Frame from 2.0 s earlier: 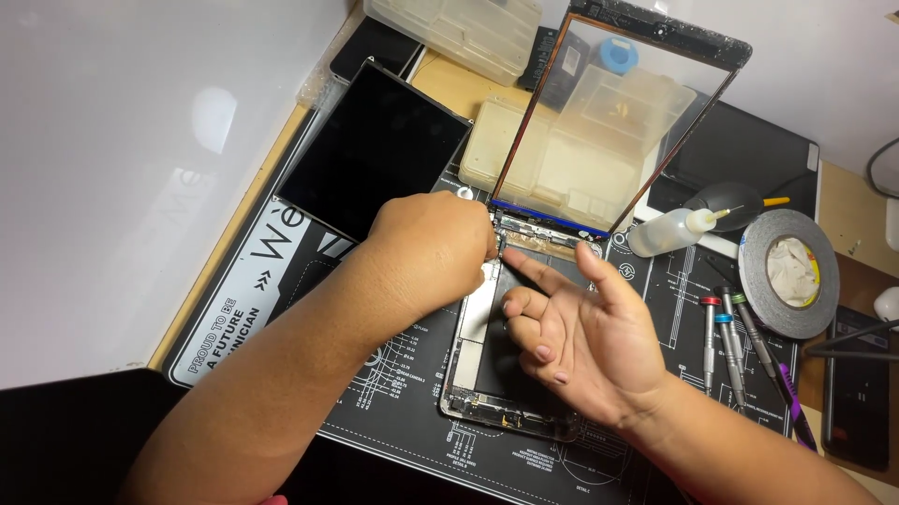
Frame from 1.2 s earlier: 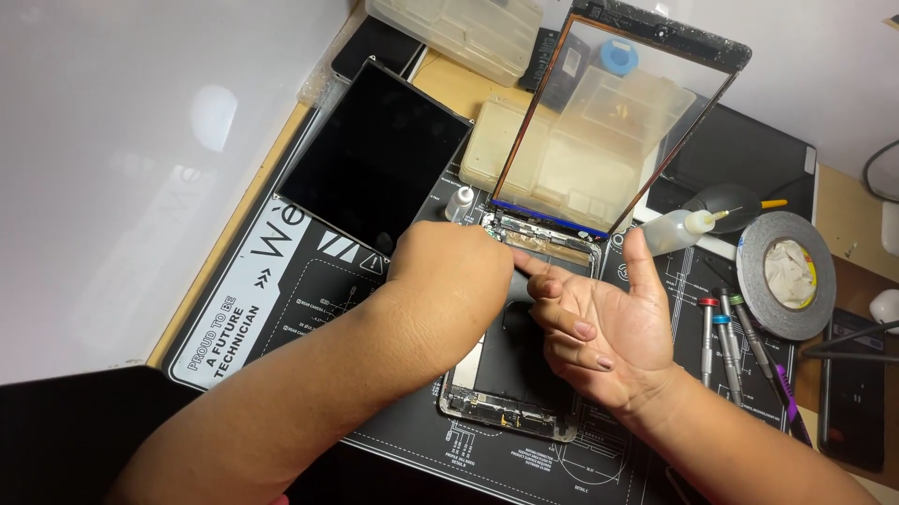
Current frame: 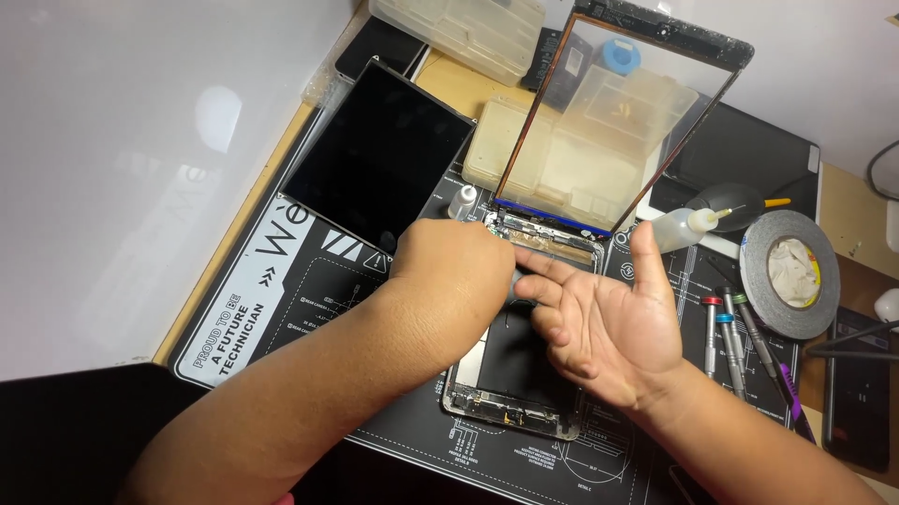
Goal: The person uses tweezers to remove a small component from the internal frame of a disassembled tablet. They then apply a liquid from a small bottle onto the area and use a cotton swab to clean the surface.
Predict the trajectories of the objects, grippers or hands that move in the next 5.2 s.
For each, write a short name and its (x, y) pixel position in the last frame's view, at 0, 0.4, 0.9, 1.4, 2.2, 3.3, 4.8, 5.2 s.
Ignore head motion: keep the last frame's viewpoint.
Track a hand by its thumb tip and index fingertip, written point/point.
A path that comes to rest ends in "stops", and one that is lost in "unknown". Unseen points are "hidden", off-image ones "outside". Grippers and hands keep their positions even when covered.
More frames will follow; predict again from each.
left hand: (465, 283)/(481, 290) (467, 269)/(482, 274) (463, 266)/(477, 274) (465, 261)/(478, 269) (466, 281)/(484, 278) (460, 277)/(477, 281) (458, 270)/(477, 268) (482, 220)/(471, 228)
right hand: (648, 220)/(512, 255) (624, 232)/(493, 264) (610, 237)/(490, 258) (616, 228)/(491, 252) (659, 217)/(512, 254) (648, 224)/(502, 257) (610, 238)/(510, 268) (579, 245)/(514, 273)

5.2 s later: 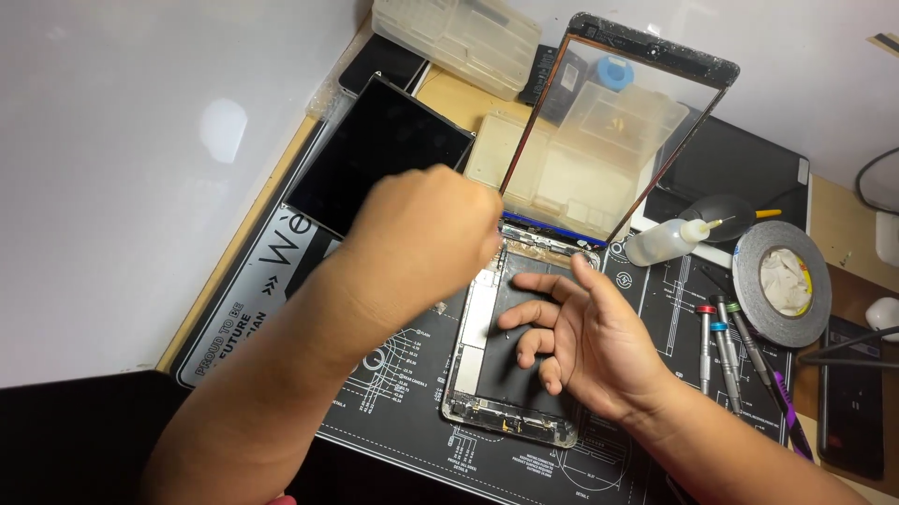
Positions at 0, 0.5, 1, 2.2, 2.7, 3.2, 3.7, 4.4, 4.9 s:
small clear dropper bottle with white cap: (461, 211) (460, 212) (531, 241) (559, 263) (553, 269) stops
left hand: (481, 230)/(470, 238) (431, 200)/(465, 182) (543, 265)/(520, 234) (498, 241)/(498, 239) (497, 234)/(493, 241) (496, 230)/(484, 242) stops
right hand: (575, 255)/(511, 282) (557, 291)/(545, 297) (523, 303)/(558, 240) (555, 274)/(564, 253) (553, 280)/(560, 263) (547, 283)/(551, 265) stops

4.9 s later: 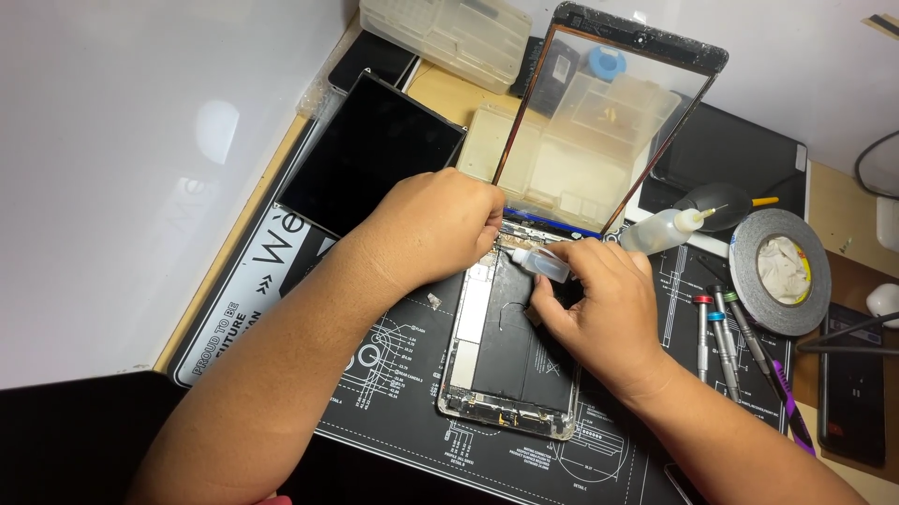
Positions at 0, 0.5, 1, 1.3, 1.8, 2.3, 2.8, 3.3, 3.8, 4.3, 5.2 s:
small clear dropper bottle with white cap: (542, 264) (542, 263) (547, 260) (571, 259) (644, 279) (676, 288) (697, 260) stops
left hand: (487, 225)/(475, 238) (488, 219)/(475, 236) (486, 219)/(473, 236) (486, 226)/(476, 239) (479, 235)/(479, 249) (481, 231)/(482, 242) (480, 235)/(482, 245) (479, 243)/(479, 250) (491, 233)/(476, 240) stops
right hand: (541, 276)/(548, 255) (540, 275)/(546, 256) (547, 272)/(554, 251) (559, 276)/(578, 253) (631, 301)/(642, 283) (680, 306)/(696, 293) (697, 272)/(714, 260) (680, 271)/(702, 255) (692, 335)/(688, 296) (548, 300)/(514, 252) (550, 281)/(492, 259)

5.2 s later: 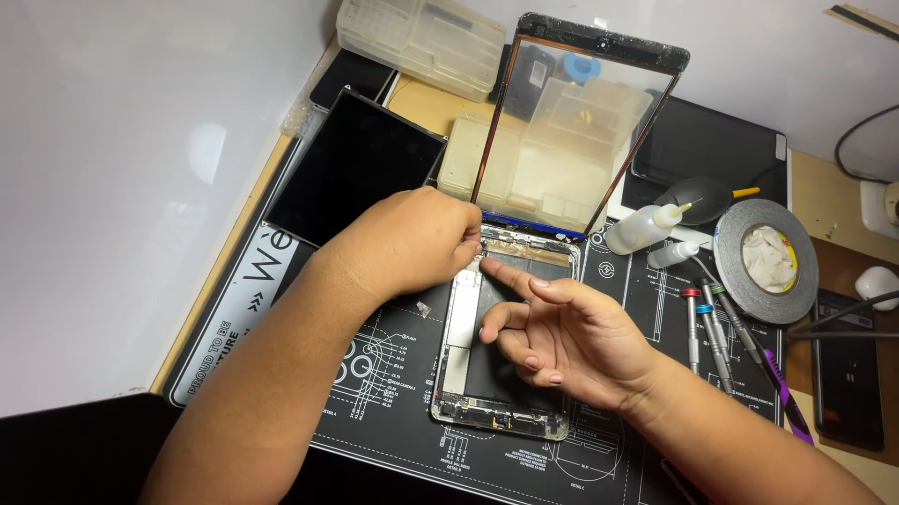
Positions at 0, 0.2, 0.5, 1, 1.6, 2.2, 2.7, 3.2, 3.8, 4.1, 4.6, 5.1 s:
left hand: (471, 240)/(464, 250) (471, 241)/(464, 250) (468, 253)/(458, 268) (463, 266)/(458, 263) stops
right hand: (531, 284)/(476, 265) (535, 277)/(479, 264) (551, 259)/(484, 263) (585, 230)/(489, 261) (588, 233)/(480, 268) (589, 239)/(475, 268) (598, 234)/(481, 263) (613, 227)/(487, 265) (614, 225)/(491, 264) (616, 221)/(488, 265) (621, 220)/(488, 263) (613, 219)/(488, 266)

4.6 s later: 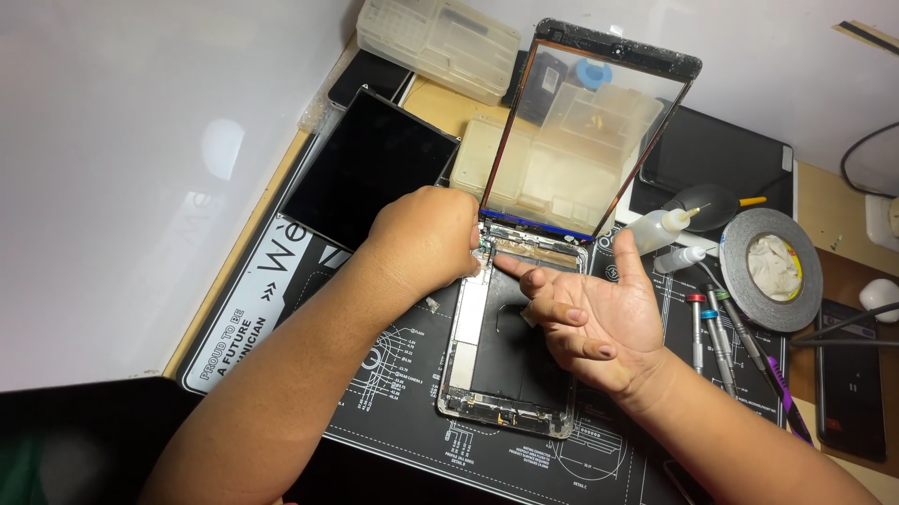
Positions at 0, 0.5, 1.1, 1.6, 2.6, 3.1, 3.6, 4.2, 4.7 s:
left hand: (469, 267)/(473, 254) (469, 268)/(471, 256) (471, 269)/(474, 268) (474, 267)/(470, 266) (479, 248)/(463, 251) (489, 226)/(468, 241) (486, 230)/(467, 245) (469, 273)/(466, 258) (469, 278)/(465, 261)
right hand: (629, 223)/(498, 261) (621, 222)/(497, 264) (616, 226)/(499, 263) (545, 296)/(574, 197) (530, 293)/(526, 292) (519, 259)/(524, 264) (506, 263)/(511, 263) stops

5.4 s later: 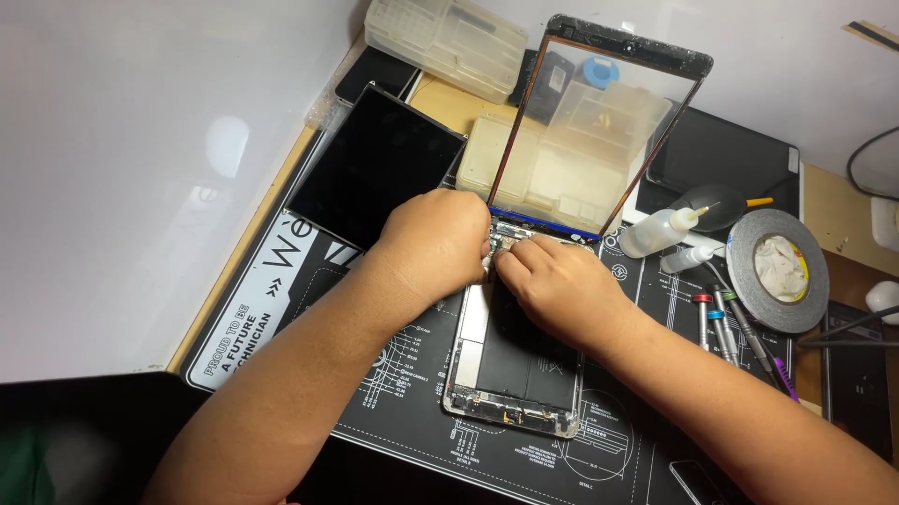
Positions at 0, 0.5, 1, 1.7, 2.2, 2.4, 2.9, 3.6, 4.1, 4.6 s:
left hand: (480, 258)/(470, 249) (477, 245)/(462, 255) (475, 247)/(472, 256) (475, 256)/(473, 255) (475, 258)/(474, 253) (475, 257)/(478, 260) (478, 248)/(482, 263) stops
right hand: (510, 265)/(514, 265) (511, 260)/(504, 253) (533, 275)/(506, 258) (542, 271)/(501, 258) (558, 260)/(492, 259) (589, 240)/(503, 258) (620, 216)/(503, 260) (628, 214)/(502, 261) (635, 212)/(503, 260) (619, 213)/(499, 260)

